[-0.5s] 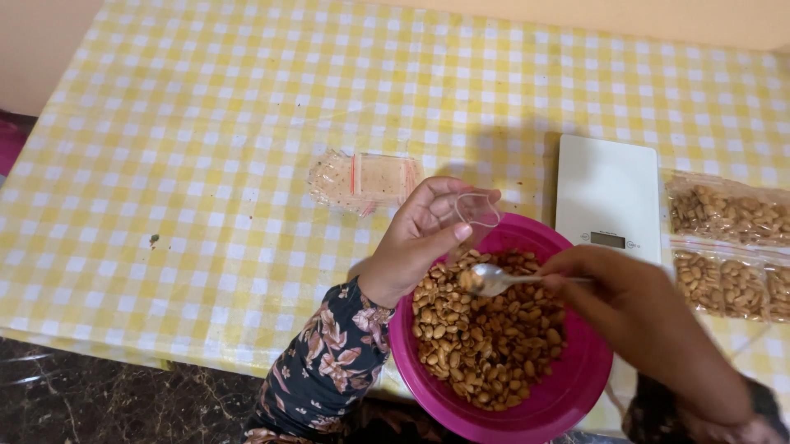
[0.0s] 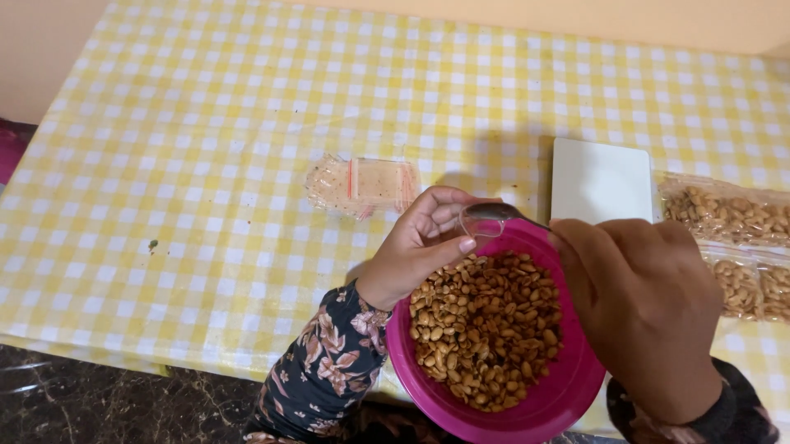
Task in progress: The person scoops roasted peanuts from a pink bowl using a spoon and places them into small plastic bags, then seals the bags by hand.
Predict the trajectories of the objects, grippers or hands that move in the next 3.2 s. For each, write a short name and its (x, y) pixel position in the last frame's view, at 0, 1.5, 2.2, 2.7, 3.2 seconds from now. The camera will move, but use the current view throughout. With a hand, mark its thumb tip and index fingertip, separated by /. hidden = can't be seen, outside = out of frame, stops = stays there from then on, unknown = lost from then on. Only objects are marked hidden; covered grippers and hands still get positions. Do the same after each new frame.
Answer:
metal spoon: (497, 213) (486, 258) (481, 269) (471, 281) (479, 292)
small clear plastic zip bag: (476, 229) (448, 219) (450, 220) (449, 220) (458, 224)
left hand: (473, 241)/(475, 204) (446, 213)/(453, 181) (446, 212)/(454, 179) (447, 212)/(453, 180) (455, 223)/(460, 191)
right hand: (548, 244)/(559, 233) (526, 254)/(520, 259) (520, 263)/(517, 266) (506, 272)/(507, 273) (523, 287)/(514, 288)

